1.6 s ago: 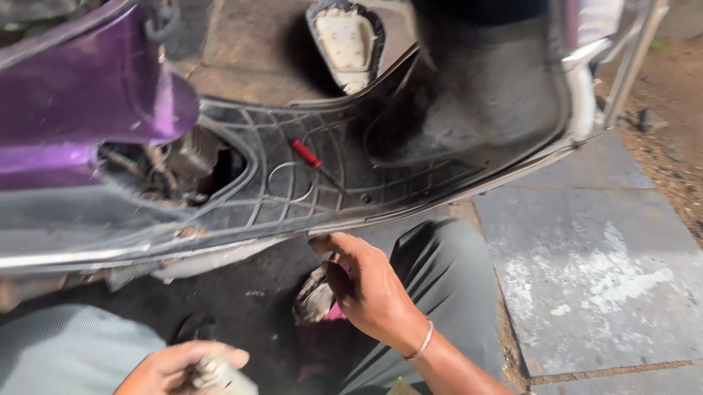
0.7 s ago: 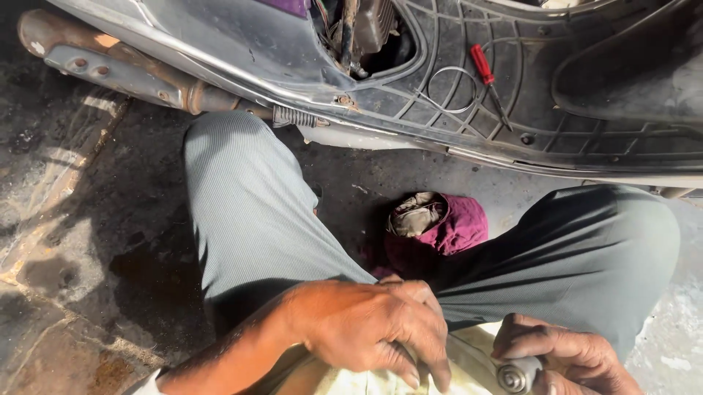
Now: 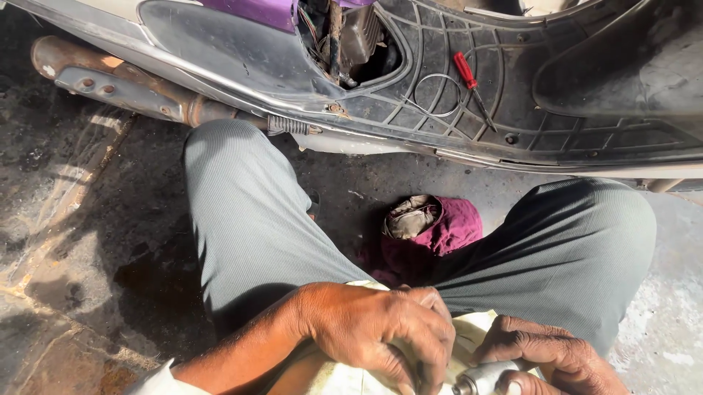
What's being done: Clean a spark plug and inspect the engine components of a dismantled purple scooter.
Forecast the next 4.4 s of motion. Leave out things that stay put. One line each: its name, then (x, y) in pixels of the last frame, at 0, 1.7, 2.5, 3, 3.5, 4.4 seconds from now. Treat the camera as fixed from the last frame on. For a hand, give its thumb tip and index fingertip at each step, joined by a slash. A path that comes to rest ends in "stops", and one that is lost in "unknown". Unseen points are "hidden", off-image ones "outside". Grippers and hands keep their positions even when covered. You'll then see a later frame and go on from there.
spark plug in metal socket wrench: (485, 381) hidden (483, 375) (478, 283) (419, 218) (656, 214)
left hand: outside (419, 346)/(422, 340) (429, 358)/(432, 350) (442, 311)/(441, 294) (418, 199)/(421, 193) (424, 202)/(448, 194)

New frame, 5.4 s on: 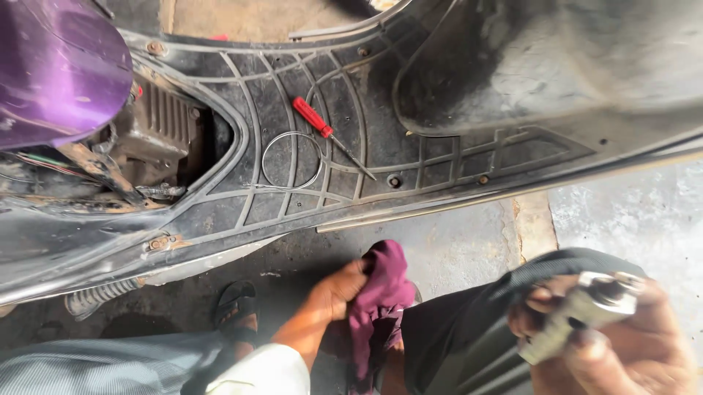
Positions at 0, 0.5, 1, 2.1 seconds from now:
spark plug in metal socket wrench: (578, 315) (434, 296) (336, 311) (230, 365)
maroon cloth rag: (381, 296) (311, 304) (216, 387) (215, 369)
left hand: (386, 280)/(394, 270) (279, 312)/(315, 259) (240, 391)/(238, 376) (199, 356)/(186, 330)
right hand: (585, 328)/(594, 291) (439, 312)/(446, 282) (364, 312)/(357, 299) outside

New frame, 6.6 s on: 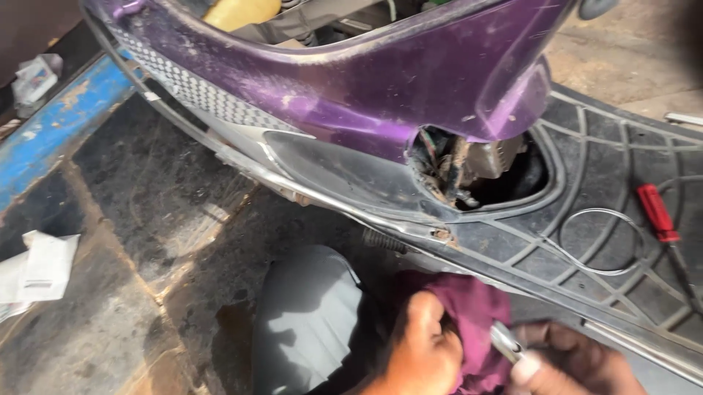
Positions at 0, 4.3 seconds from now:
spark plug in metal socket wrench: (507, 345) (508, 324)
maroon cloth rag: (470, 324) (448, 310)
left hand: (438, 393)/(436, 371) (444, 352)/(443, 334)
right hand: (524, 356)/(517, 347) (513, 331)/(505, 318)

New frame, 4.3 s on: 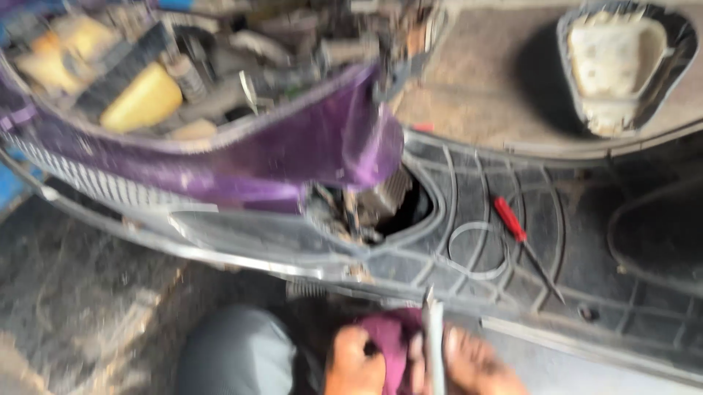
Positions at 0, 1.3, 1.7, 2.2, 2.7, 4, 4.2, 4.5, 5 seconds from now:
spark plug in metal socket wrench: (434, 340) (442, 233) (447, 238) (401, 236) (377, 226) (372, 222) stops
maroon cloth rag: (390, 342) outside stops
left hand: (381, 384)/(378, 365) (391, 285)/(396, 241) (394, 272)/(381, 228) (382, 254)/(376, 232) (391, 245)/(387, 225) (376, 239)/(379, 229) (376, 238)/(384, 233) (376, 236)/(382, 232) (370, 242)/(376, 234)
right hand: (439, 346)/(431, 336) (439, 268)/(450, 248) (446, 270)/(456, 253) (410, 264)/(414, 250) (387, 247)/(389, 240) (377, 241)/(381, 236) (376, 240)/(380, 232) stops

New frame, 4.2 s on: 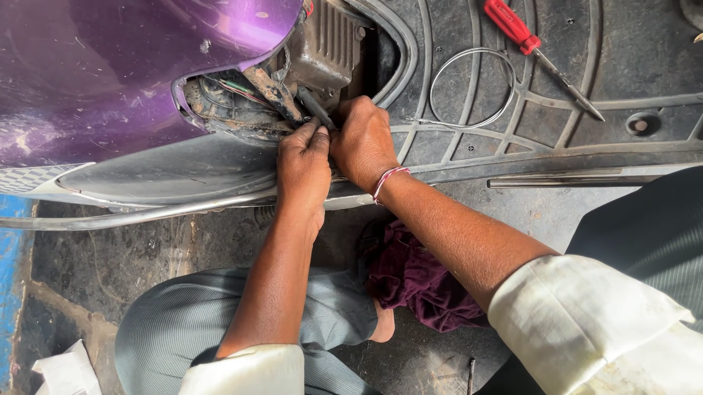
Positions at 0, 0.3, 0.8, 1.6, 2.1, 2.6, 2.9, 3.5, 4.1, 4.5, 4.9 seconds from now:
left hand: (323, 129)/(336, 118) (321, 126)/(332, 117) (318, 137)/(325, 123) (304, 143)/(303, 130) (303, 144)/(303, 132) (302, 144)/(303, 132) (303, 146)/(303, 133) (302, 144)/(301, 135) (295, 140)/(296, 132) (277, 130)/(275, 122) (179, 112)/(172, 106)

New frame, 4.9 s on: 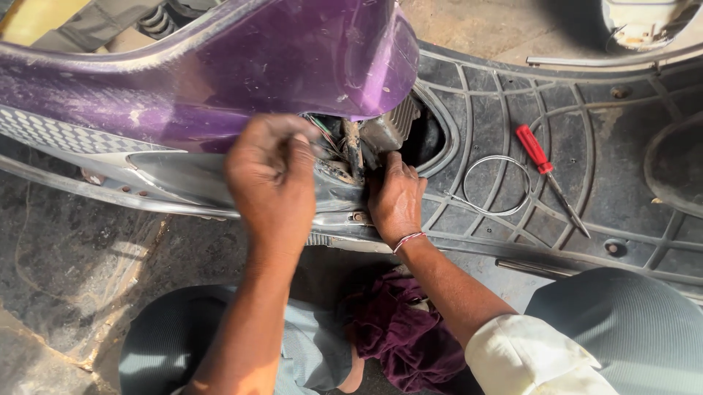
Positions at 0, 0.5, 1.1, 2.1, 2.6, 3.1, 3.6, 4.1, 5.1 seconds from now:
left hand: (307, 135)/(311, 131) (181, 107)/(144, 62) (208, 109)/(184, 81) (211, 107)/(195, 87) (209, 108)/(190, 82) (211, 110)/(193, 85) (213, 113)/(198, 88) stops
right hand: (375, 177)/(382, 161) (372, 178)/(379, 164) (371, 177)/(378, 164) (368, 166)/(380, 165) (371, 174)/(377, 164) (366, 172)/(377, 171) (376, 175)/(378, 158) (369, 159)/(379, 168) (375, 178)/(379, 158)

